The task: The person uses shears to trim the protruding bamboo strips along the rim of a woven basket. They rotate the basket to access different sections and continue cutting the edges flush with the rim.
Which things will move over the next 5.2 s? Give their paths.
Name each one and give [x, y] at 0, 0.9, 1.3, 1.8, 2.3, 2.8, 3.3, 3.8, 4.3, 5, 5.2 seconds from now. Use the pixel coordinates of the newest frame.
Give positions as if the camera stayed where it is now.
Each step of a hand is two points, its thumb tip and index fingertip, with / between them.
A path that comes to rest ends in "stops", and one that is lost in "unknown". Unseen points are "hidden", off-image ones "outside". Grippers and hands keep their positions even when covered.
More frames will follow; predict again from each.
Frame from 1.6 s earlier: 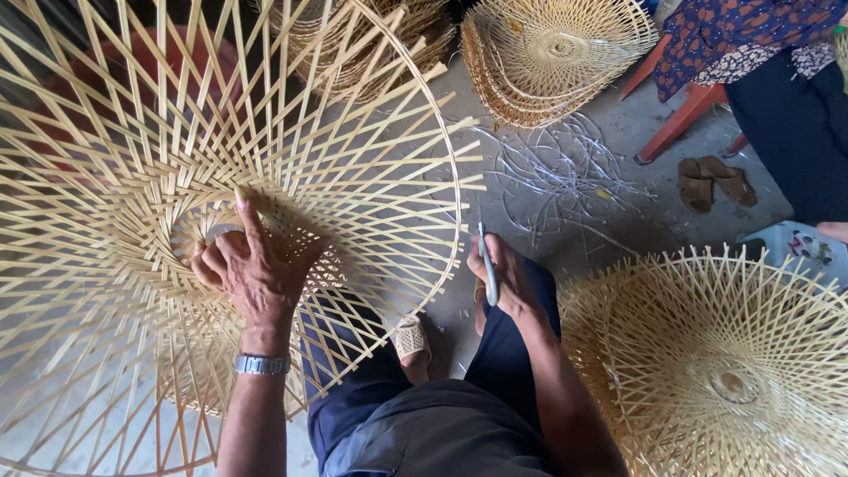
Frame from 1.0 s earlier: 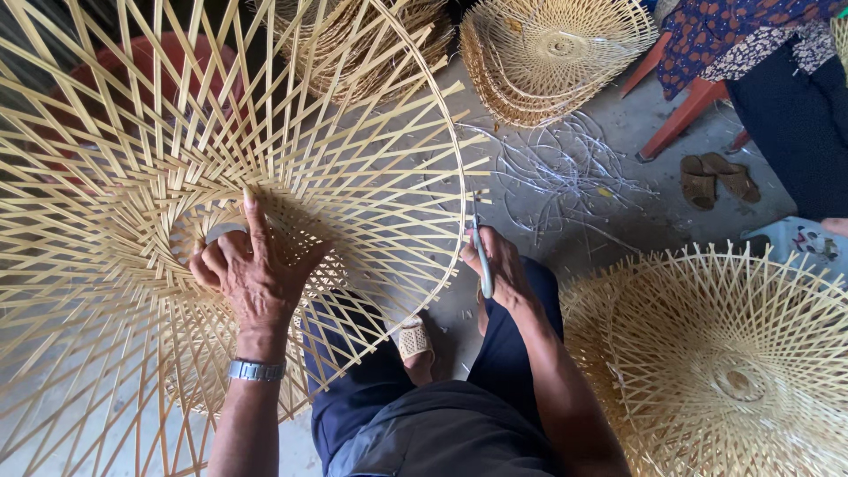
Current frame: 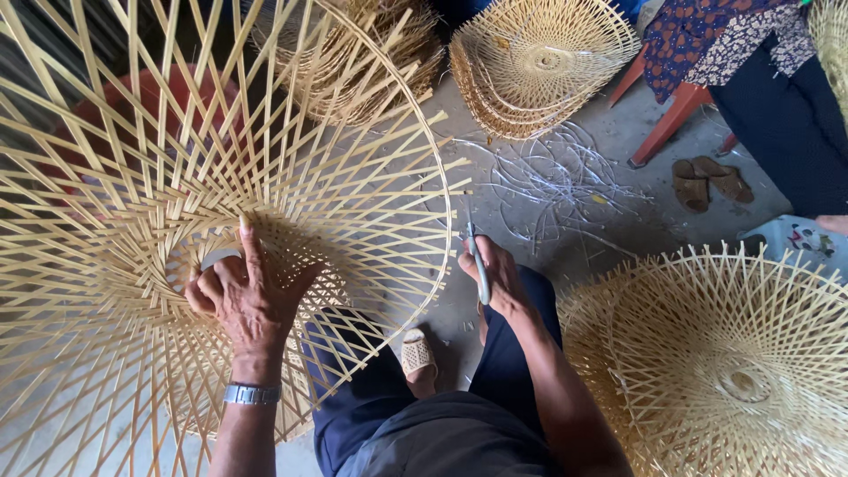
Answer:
large open-weave bamboo basket: [200, 257] [211, 263] [207, 261] [195, 259] [202, 263] [207, 268] [195, 252] [202, 258] [200, 257] [211, 263] [216, 268]
left hand: [325, 272]/[242, 221] [330, 283]/[252, 231] [328, 280]/[248, 226] [316, 288]/[240, 226] [320, 295]/[250, 230] [325, 283]/[229, 239] [321, 276]/[220, 220] [325, 284]/[230, 227] [320, 289]/[231, 229] [327, 295]/[243, 235] [328, 292]/[240, 238]

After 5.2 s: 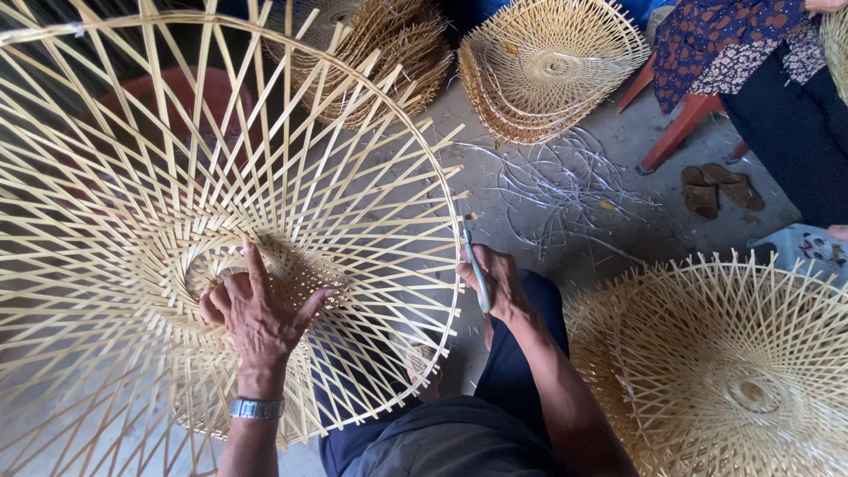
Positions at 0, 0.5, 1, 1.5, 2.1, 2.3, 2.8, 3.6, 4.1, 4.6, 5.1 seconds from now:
large open-weave bamboo basket: [221, 274] [218, 267] [223, 264] [221, 267] [231, 273] [231, 274] [219, 268] [227, 270] [227, 271] [236, 272] [239, 273]
left hand: [332, 296]/[245, 244] [332, 287]/[239, 234] [335, 291]/[248, 233] [330, 292]/[247, 238] [335, 303]/[259, 240] [336, 304]/[259, 239] [324, 304]/[248, 238] [327, 315]/[263, 241] [327, 316]/[262, 240] [328, 324]/[272, 246] [329, 325]/[273, 245]

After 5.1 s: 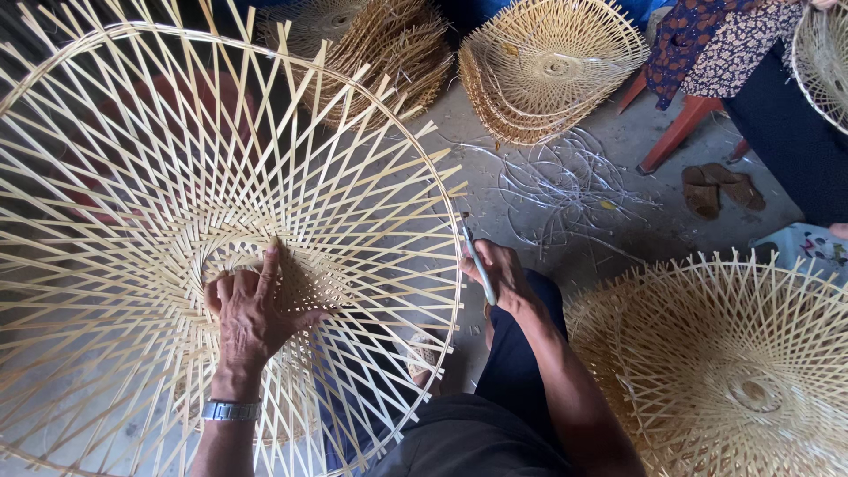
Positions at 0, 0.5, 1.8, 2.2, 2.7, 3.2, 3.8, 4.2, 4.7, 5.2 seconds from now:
large open-weave bamboo basket: [240, 272] [238, 268] [237, 212] [239, 219] [236, 224] [234, 226] [232, 224] [231, 229] [237, 236] [235, 237]
left hand: [329, 323]/[274, 243] [327, 309]/[257, 238] [334, 246]/[259, 181] [338, 255]/[264, 190] [336, 257]/[260, 192] [333, 260]/[260, 196] [331, 257]/[258, 193] [328, 264]/[259, 199] [333, 272]/[265, 204] [334, 273]/[264, 206]

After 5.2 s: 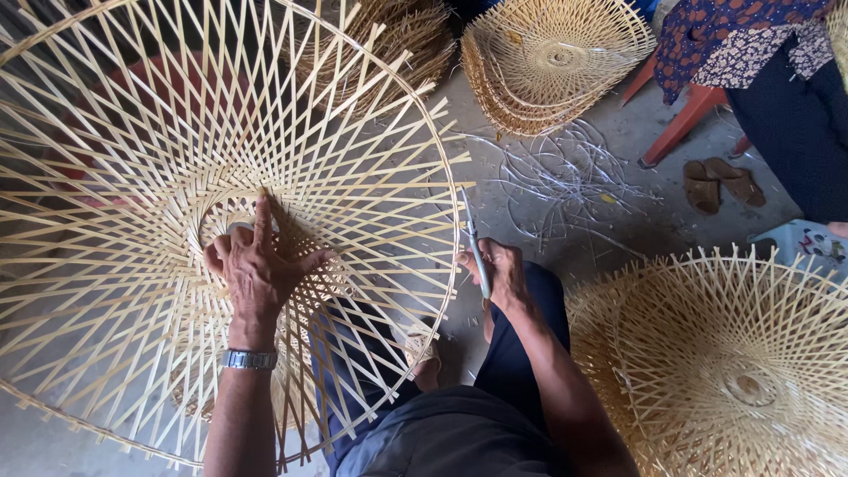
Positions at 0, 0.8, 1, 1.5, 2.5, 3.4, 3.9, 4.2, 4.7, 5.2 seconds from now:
large open-weave bamboo basket: [233, 225] [232, 234] [239, 239] [240, 241] [242, 241] [244, 243] [242, 224] [204, 202] [198, 188] [229, 213]
gray metal shears: [477, 249] [479, 266] [477, 259] [479, 255] [479, 250] [480, 247] [478, 258] [488, 281] [484, 282] [466, 260]
left hand: [333, 265]/[263, 195] [330, 269]/[262, 200] [333, 275]/[269, 206] [334, 277]/[272, 211] [333, 283]/[276, 214] [333, 282]/[279, 211] [335, 251]/[261, 197] [309, 229]/[223, 171] [302, 228]/[229, 158] [326, 243]/[258, 179]
right hand: [457, 256]/[472, 260] [463, 263]/[464, 256] [458, 256]/[464, 249] [460, 256]/[465, 255] [459, 248]/[468, 240] [462, 253]/[472, 252] [450, 269]/[455, 260] [465, 285]/[481, 282] [465, 282]/[473, 273] [447, 254]/[457, 247]

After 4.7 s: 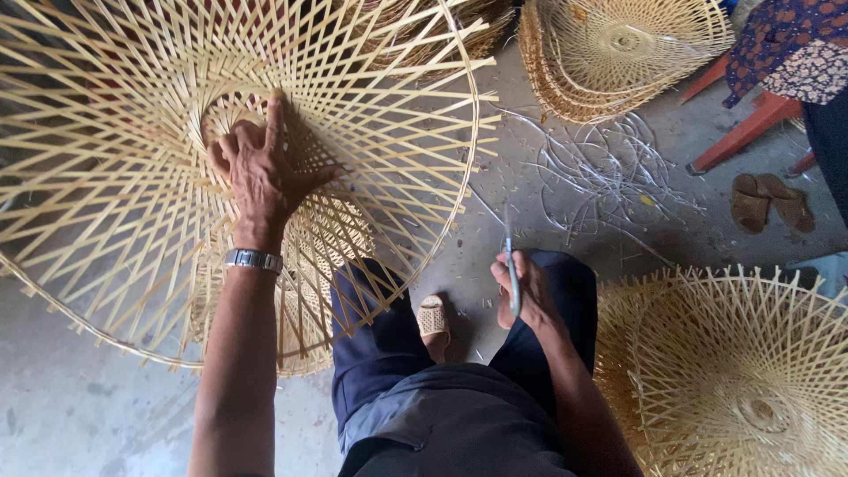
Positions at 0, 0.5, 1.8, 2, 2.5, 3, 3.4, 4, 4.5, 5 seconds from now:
large open-weave bamboo basket: [241, 122] [268, 153] [276, 166] [276, 165] [280, 165] [283, 164] [281, 164] [284, 173] stops
gray metal shears: [511, 269] [497, 243] [501, 231] [504, 238] [506, 231] [509, 229] [508, 230] [509, 233] stops
left hand: [339, 181]/[277, 96] [360, 202]/[303, 123] [365, 217]/[314, 139] [367, 216]/[313, 139] [372, 221]/[322, 141] [375, 220]/[327, 141] [371, 224]/[324, 143] [371, 235]/[329, 155] stops
right hand: [493, 265]/[501, 257] [479, 234]/[489, 228] [482, 231]/[496, 243] [487, 235]/[493, 235] [489, 224]/[498, 218] [491, 223]/[497, 223] [489, 233]/[500, 244] [491, 225]/[499, 222] [490, 236]/[502, 248] [494, 230]/[502, 224]

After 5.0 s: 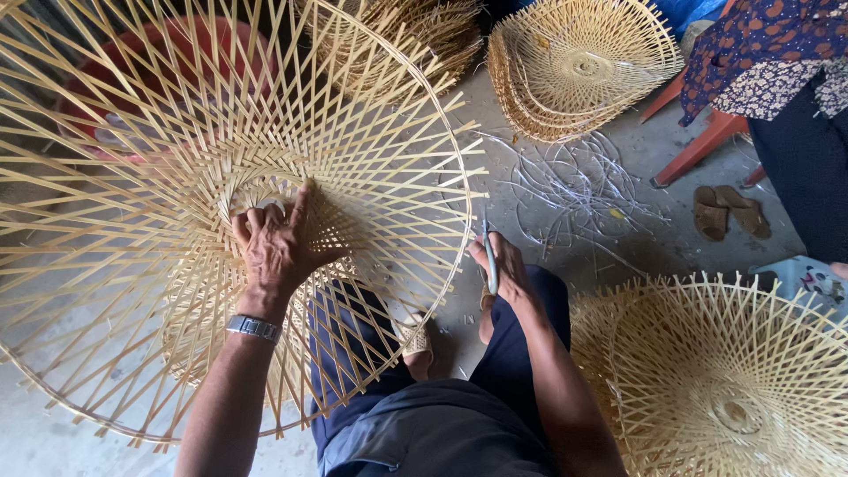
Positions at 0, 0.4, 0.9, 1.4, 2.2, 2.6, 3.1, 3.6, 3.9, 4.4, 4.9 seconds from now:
large open-weave bamboo basket: [265, 203] [267, 203] [266, 201] [273, 213] [253, 151] [252, 165] [256, 170] [253, 174] [247, 175] stops
gray metal shears: [489, 250] [488, 245] [488, 247] [493, 261] [502, 285] [479, 269] [477, 257] [478, 251] [482, 272] [481, 264] [480, 262]
left hand: [349, 259]/[307, 181] [352, 262]/[312, 182] [350, 260]/[311, 182] [355, 265]/[304, 190] [345, 225]/[297, 134] [340, 237]/[295, 147] [345, 239]/[301, 152] [346, 240]/[299, 154] [338, 238]/[293, 156] stops
right hand: [473, 243]/[481, 237] [470, 238]/[477, 241] [469, 240]/[483, 253] [469, 266]/[470, 259] [488, 276]/[486, 266] [463, 261]/[473, 251] [460, 249]/[469, 247] [461, 247]/[468, 255] [462, 261]/[475, 257] [499, 257]/[459, 281] [500, 259]/[459, 282]

